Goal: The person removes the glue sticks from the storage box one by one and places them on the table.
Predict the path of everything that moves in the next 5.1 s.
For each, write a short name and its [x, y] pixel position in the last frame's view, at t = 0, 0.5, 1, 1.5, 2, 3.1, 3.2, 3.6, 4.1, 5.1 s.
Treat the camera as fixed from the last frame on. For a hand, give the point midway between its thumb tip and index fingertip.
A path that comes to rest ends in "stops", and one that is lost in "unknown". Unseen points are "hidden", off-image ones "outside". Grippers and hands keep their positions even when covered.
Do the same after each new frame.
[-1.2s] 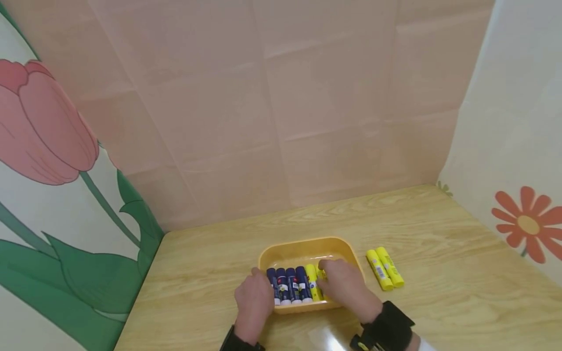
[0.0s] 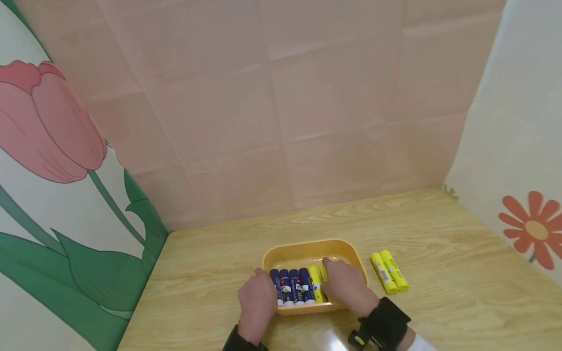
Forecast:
yellow glue stick: [327, 279] [328, 278] [332, 273] [338, 274] [344, 273] [377, 259] [379, 259] [391, 256] [402, 257] [408, 260]
right hand: [338, 275] [339, 273] [340, 268] [345, 265] [353, 262] [385, 251] [389, 249] [401, 247] [412, 244] [420, 248]

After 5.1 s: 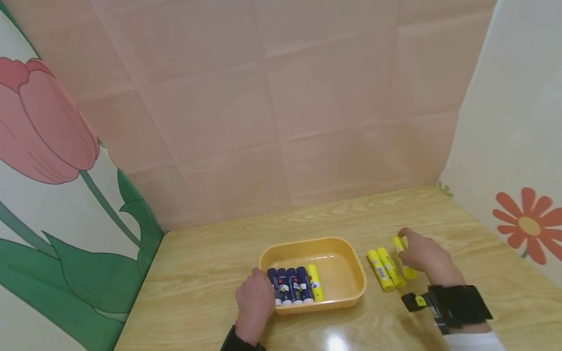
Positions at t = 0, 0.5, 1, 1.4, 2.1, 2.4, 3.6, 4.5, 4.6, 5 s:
right hand: [417, 245] [417, 248] [414, 253] [417, 259] [417, 260] [417, 261] [404, 247] [342, 268] [339, 270] [337, 273]

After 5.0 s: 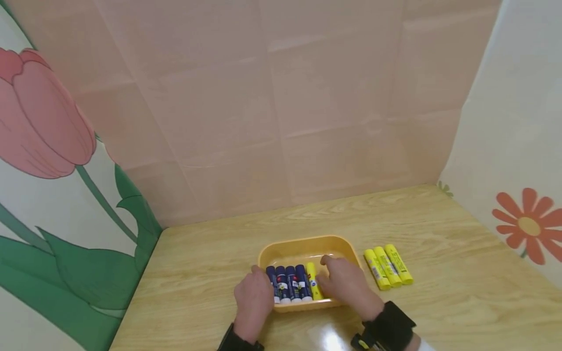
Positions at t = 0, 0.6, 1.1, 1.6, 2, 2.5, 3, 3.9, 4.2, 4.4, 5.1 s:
yellow glue stick: [313, 281] [314, 280] [319, 278] [319, 277] [321, 277] [324, 275] [332, 269] [374, 249] [382, 248] [389, 247] [409, 248]
right hand: [334, 271] [333, 270] [334, 272] [333, 274] [331, 275] [332, 274] [337, 261] [381, 241] [390, 239] [398, 238] [417, 236]

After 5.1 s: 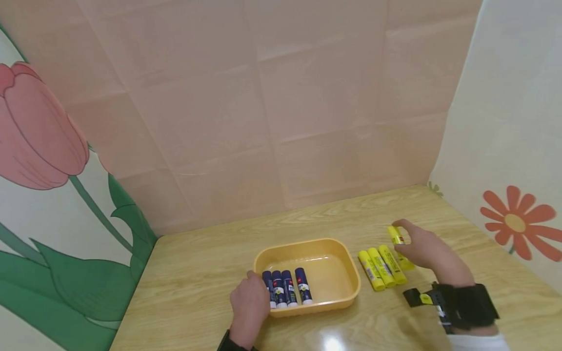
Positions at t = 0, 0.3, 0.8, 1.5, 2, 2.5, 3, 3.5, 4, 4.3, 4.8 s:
yellow glue stick: [401, 248] [404, 249] [408, 250] [405, 259] stops
right hand: [409, 236] [413, 237] [417, 240] [415, 247] [413, 249] [417, 258] [418, 259] [416, 249] [378, 248] [367, 257] [366, 265]

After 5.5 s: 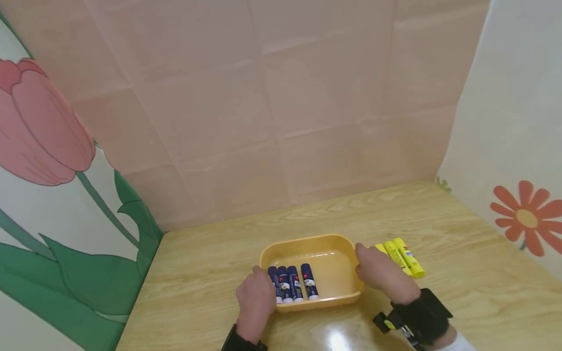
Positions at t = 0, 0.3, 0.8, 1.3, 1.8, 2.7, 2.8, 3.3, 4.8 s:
left hand: [277, 279] [278, 279] [279, 279] [278, 278] [278, 277] [318, 275] [322, 277] [324, 279] [330, 268]

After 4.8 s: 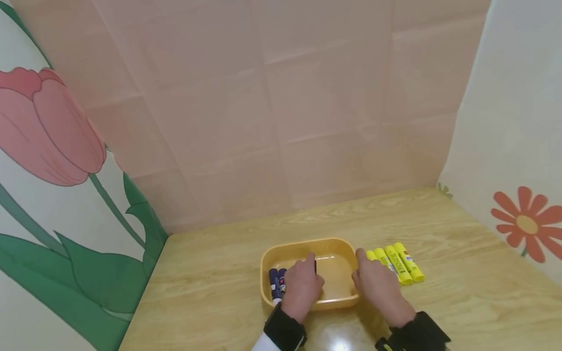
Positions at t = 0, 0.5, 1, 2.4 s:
dark blue glue stick: [314, 274] [306, 269] [287, 272] [251, 278]
left hand: [329, 270] [323, 259] [305, 261] [268, 265]

